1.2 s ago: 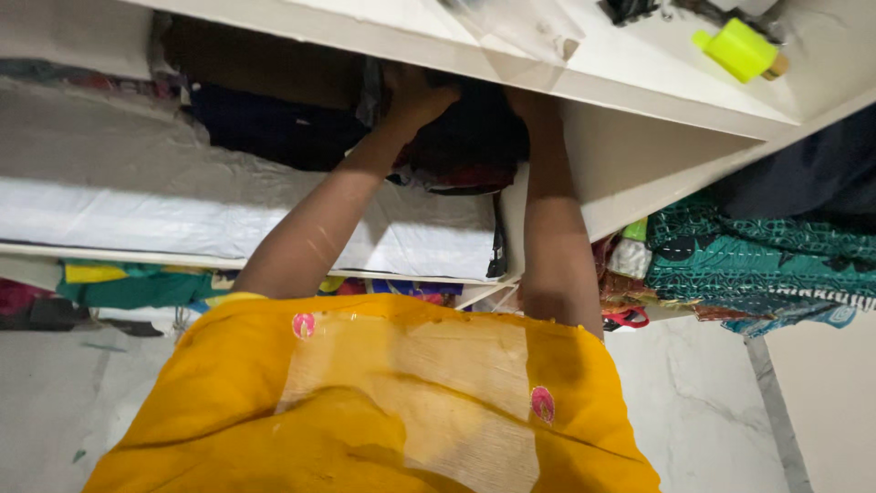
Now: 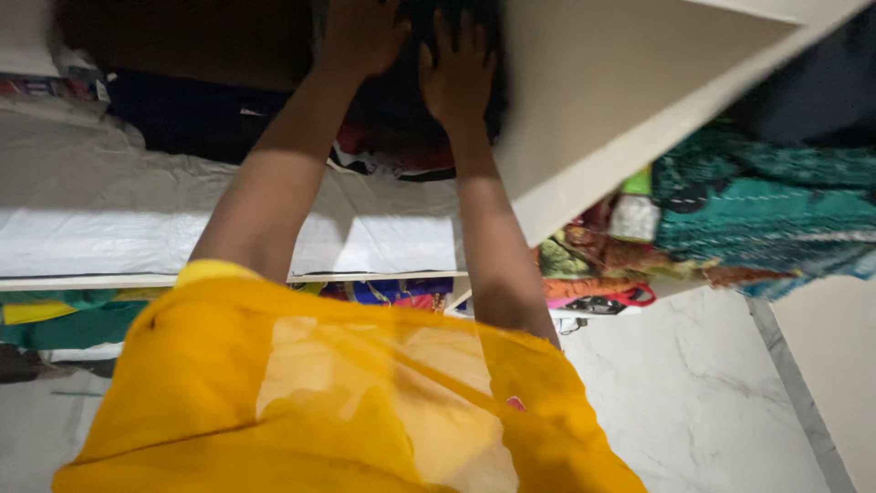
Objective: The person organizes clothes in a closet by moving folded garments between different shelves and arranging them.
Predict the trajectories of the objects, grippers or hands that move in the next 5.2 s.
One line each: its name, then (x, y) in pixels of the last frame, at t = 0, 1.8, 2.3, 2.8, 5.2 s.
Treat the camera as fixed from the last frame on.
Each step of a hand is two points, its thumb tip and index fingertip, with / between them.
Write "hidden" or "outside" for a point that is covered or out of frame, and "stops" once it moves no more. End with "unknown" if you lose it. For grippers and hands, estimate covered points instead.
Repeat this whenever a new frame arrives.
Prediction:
white dotted folded shirt: hidden hidden hidden outside (377, 64)
right hand: (423, 45)/(444, 8) outside outside outside (396, 9)/outside

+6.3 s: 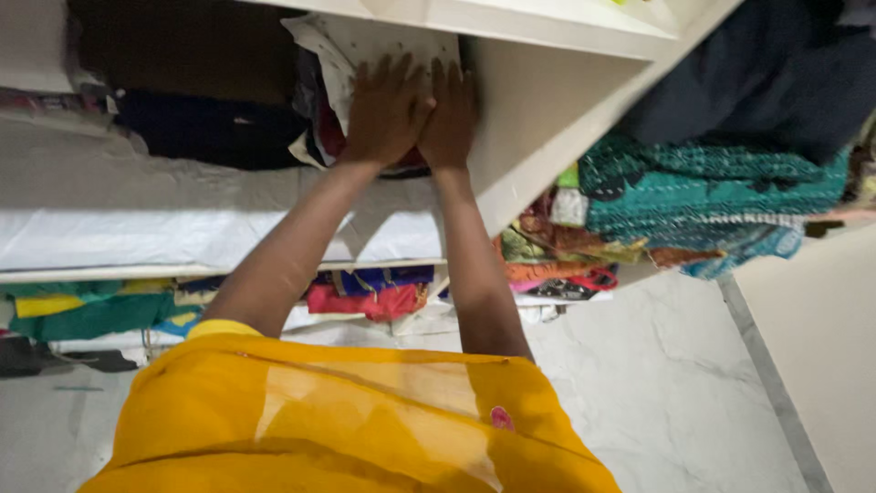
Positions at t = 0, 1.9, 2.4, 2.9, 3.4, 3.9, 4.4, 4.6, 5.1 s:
lavender checked folded shirt: hidden hidden outside (729, 197) (526, 219) (308, 166) (343, 66) (348, 76) (347, 97)

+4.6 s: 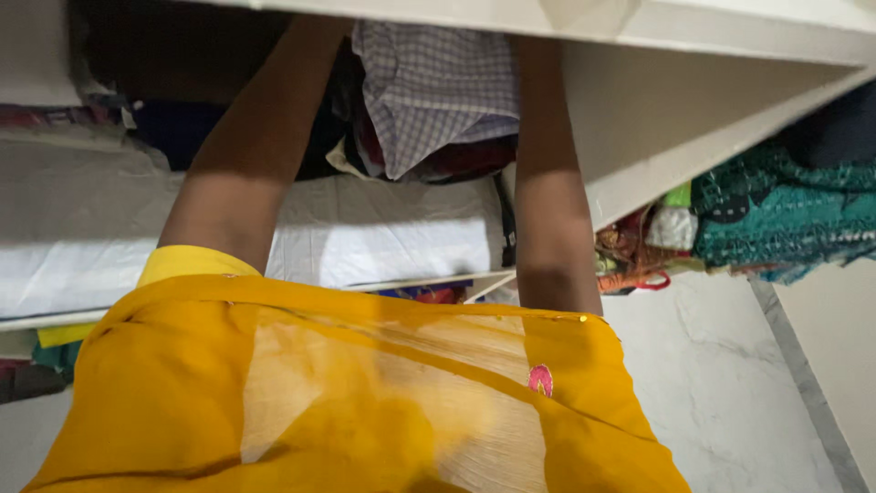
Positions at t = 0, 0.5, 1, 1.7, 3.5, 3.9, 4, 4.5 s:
lavender checked folded shirt: (438, 89) (429, 110) (442, 93) (399, 96) stops
left hand: outside (373, 2)/outside (431, 12)/(411, 1) (645, 148)/(645, 75) unknown
right hand: (497, 21)/outside (488, 15)/outside (477, 26)/outside (604, 123)/(617, 76) unknown

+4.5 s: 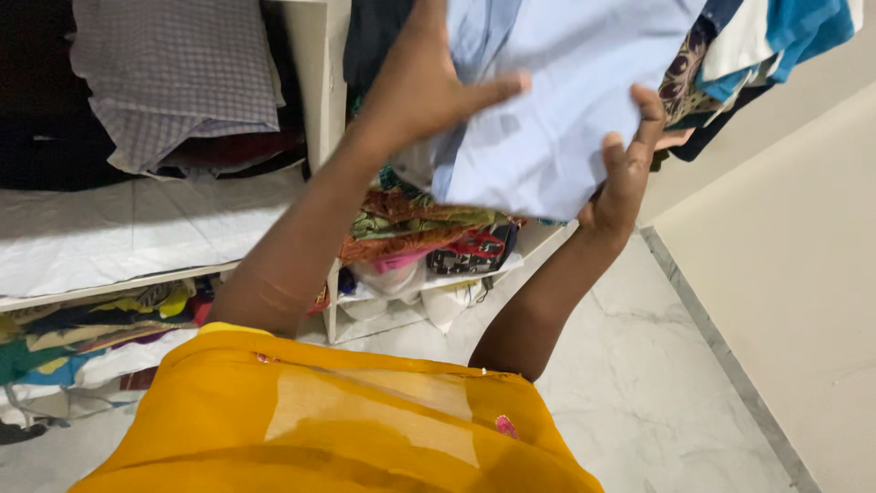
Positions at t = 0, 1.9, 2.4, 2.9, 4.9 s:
light blue folded shirt: (554, 99) (158, 21) (147, 34) (136, 49) (136, 49)
right hand: (599, 143)/(643, 91) outside unknown

